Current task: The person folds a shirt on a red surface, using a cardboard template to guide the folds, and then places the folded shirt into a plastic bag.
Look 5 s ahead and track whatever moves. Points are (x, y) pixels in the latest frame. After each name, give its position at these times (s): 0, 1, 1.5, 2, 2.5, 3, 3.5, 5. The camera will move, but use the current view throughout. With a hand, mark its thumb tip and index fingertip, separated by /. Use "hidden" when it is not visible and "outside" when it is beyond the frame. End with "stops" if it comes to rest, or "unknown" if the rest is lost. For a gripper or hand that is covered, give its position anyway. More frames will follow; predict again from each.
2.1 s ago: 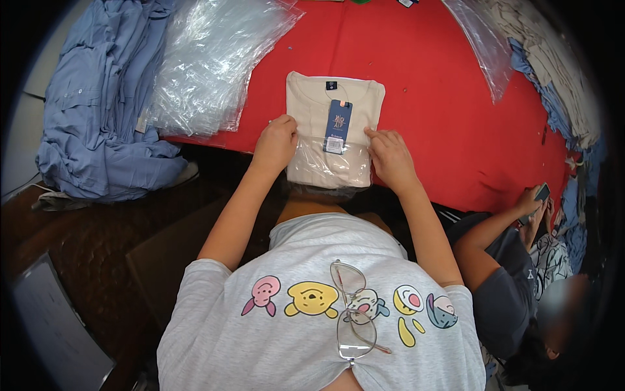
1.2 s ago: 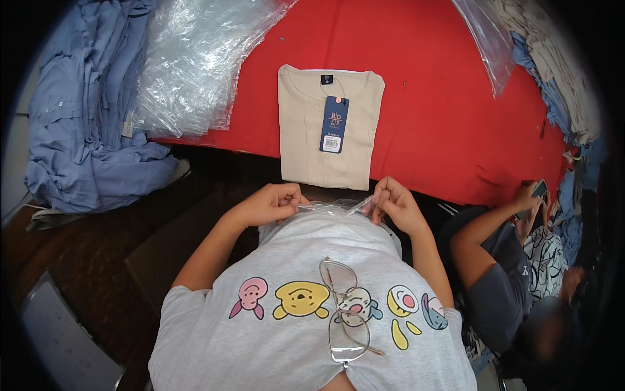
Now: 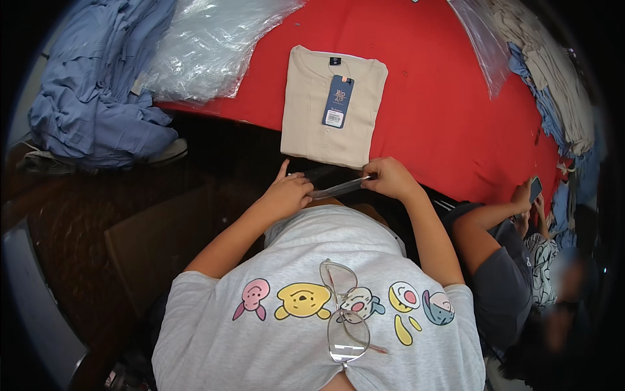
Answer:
clear plastic bag: (337, 185) (316, 154) (328, 164) (331, 162) (340, 179) (344, 195) (337, 193) (323, 163)
left hand: (308, 200)/(306, 195) (281, 119)/(279, 116) (294, 129)/(297, 122) (288, 139)/(286, 135) (328, 195)/(336, 166) (326, 207)/(318, 198) (310, 199)/(313, 198) (286, 152)/(284, 152)
right hand: (367, 187)/(368, 180) (360, 145)/(366, 148) (362, 183)/(365, 180) (373, 160)/(376, 157) (372, 170)/(375, 167) (375, 203)/(380, 198) (366, 210)/(369, 207) (361, 158)/(365, 158)

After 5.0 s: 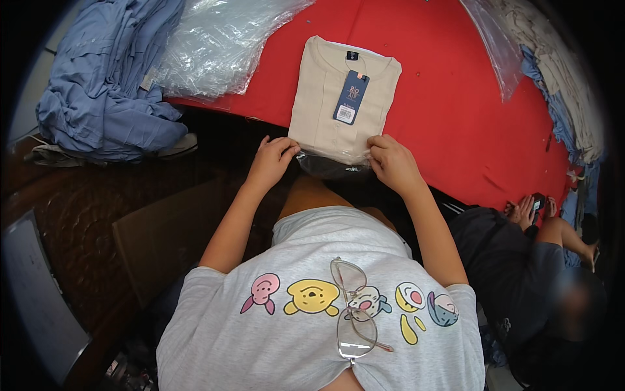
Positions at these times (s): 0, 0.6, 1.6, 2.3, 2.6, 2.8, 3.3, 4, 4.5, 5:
beige shirt: (343, 100) (343, 100) (343, 100) (347, 103) (353, 98) (358, 96) (358, 96) (348, 106) (427, 69) (391, 90)
clear plastic bag: (333, 162) (323, 154) (336, 157) (331, 181) (405, 186) (441, 155) (250, 8) (249, 20) hidden hidden
left hand: (296, 149)/(294, 150) (283, 127)/(283, 125) (306, 121)/(307, 114) (317, 117)/(290, 98) (346, 107)/(315, 79) (364, 99)/(330, 50) (188, 34)/(189, 26) (310, 89)/(311, 91) (404, 40)/(398, 41) (332, 65)/(339, 70)
right hand: (372, 158)/(376, 158) (361, 152)/(366, 153) (373, 169)/(370, 174) (372, 206)/(372, 204) (456, 193)/(451, 201) (509, 180)/(498, 177) (293, 87)/(292, 62) (358, 119)/(360, 121) (426, 106)/(431, 90) (384, 143)/(388, 132)

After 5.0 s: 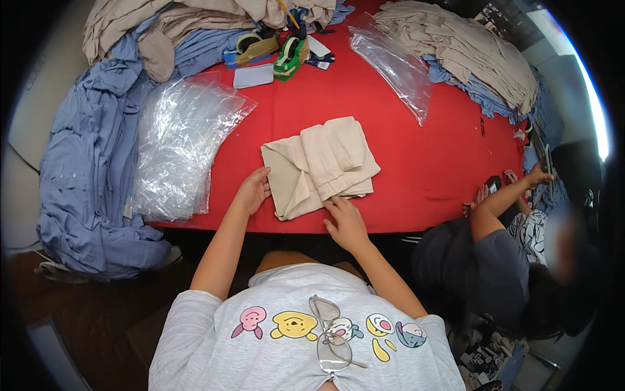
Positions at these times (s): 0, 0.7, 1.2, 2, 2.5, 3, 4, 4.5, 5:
beige shirt: (320, 168) (315, 152) (309, 148) (297, 143) (304, 126) (319, 131) (317, 164) (321, 151) (314, 141)
cardboard template: (281, 176) (268, 141) (228, 133) (262, 151) stops
left hand: (268, 167)/(276, 166) (275, 167)/(271, 151) (230, 156)/(229, 146) (243, 165)/(219, 139) (245, 157)/(234, 133) (255, 116)/(257, 107) (222, 267)/(227, 267) (257, 185)/(246, 161) (279, 91)/(273, 88)
right hand: (329, 216)/(329, 206) (363, 131)/(372, 134) (420, 146)/(427, 153) (314, 172)/(319, 146) (356, 95)/(364, 73) (401, 127)/(399, 127) (401, 248)/(401, 242) (389, 178)/(406, 160) (398, 105)/(403, 108)

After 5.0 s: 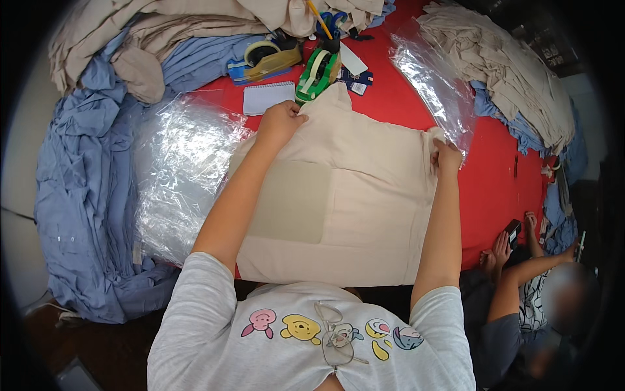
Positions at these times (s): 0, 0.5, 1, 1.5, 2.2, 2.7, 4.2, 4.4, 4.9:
beige shirt: (344, 195) (344, 191) (330, 217) (330, 217) (330, 217) (330, 217) (358, 229) (350, 224) (352, 261)
cardboard template: (283, 200) (283, 200) (279, 200) (304, 196) (291, 190) (287, 188) (274, 172) stops
left hand: (301, 117)/(294, 109) (287, 117)/(285, 106) (268, 242)/(246, 219) (234, 200)/(221, 182) (294, 236)/(276, 206) (291, 235)/(273, 206) (274, 268)/(261, 252) (283, 270)/(279, 260) (231, 295)/(242, 291)
right hand: (436, 139)/(440, 142) (456, 137)/(464, 134) (321, 195)/(323, 185) (349, 196)/(347, 190) (331, 189)/(336, 193) (321, 205)/(328, 180) (421, 259)/(419, 258) (427, 264)/(424, 261) (446, 263)/(437, 260)

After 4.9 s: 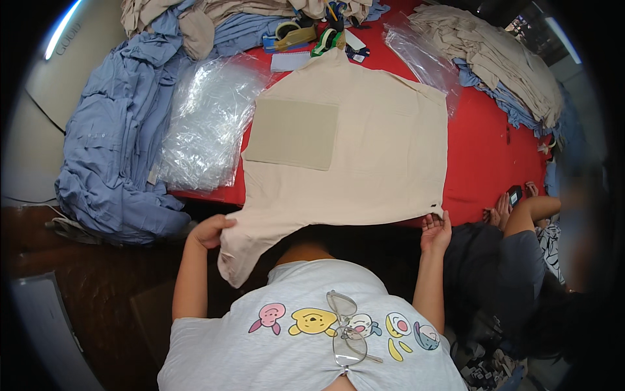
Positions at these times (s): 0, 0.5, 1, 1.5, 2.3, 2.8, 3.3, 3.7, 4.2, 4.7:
beige shirt: (350, 147) (359, 112) (350, 105) (333, 92) (346, 94) (332, 97) (328, 90) (330, 89) (349, 93) (374, 88)
left hand: (234, 222)/(245, 225) (256, 76)/(277, 90) (303, 171)/(309, 148) (300, 156)/(296, 130) (278, 172)/(281, 150) (303, 170)/(300, 140) (258, 154)/(257, 150) (298, 177)/(298, 147) (311, 89)/(303, 74) (302, 65)/(306, 71)
right hand: (448, 211)/(439, 210) (447, 150)/(442, 146) (411, 166)/(425, 154) (318, 121)/(315, 111) (385, 151)/(394, 130) (324, 148)/(320, 127) (320, 123)/(319, 116) (281, 123)/(272, 106) (425, 101)/(424, 90) (450, 94)/(449, 90)

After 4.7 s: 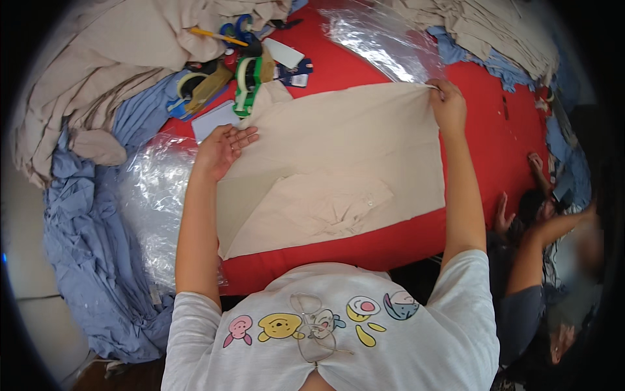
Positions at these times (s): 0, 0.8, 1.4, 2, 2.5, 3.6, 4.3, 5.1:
beige shirt: (334, 164) (330, 170) (340, 184) (328, 194) (320, 201) (299, 208) (305, 205) (310, 209)
left hand: (231, 125)/(238, 129) (271, 129)/(281, 136) (219, 196)/(218, 180) (260, 246)/(261, 235) (267, 245)/(265, 239) (216, 206)/(213, 199) (228, 201)/(225, 182) (252, 218)/(245, 211)
right hand: (434, 88)/(431, 82) (434, 93)/(430, 85) (453, 146)/(448, 137) (447, 194)/(444, 181) (266, 220)/(262, 220) (305, 219)/(294, 201) (334, 214)/(333, 204) (345, 201)/(342, 192)

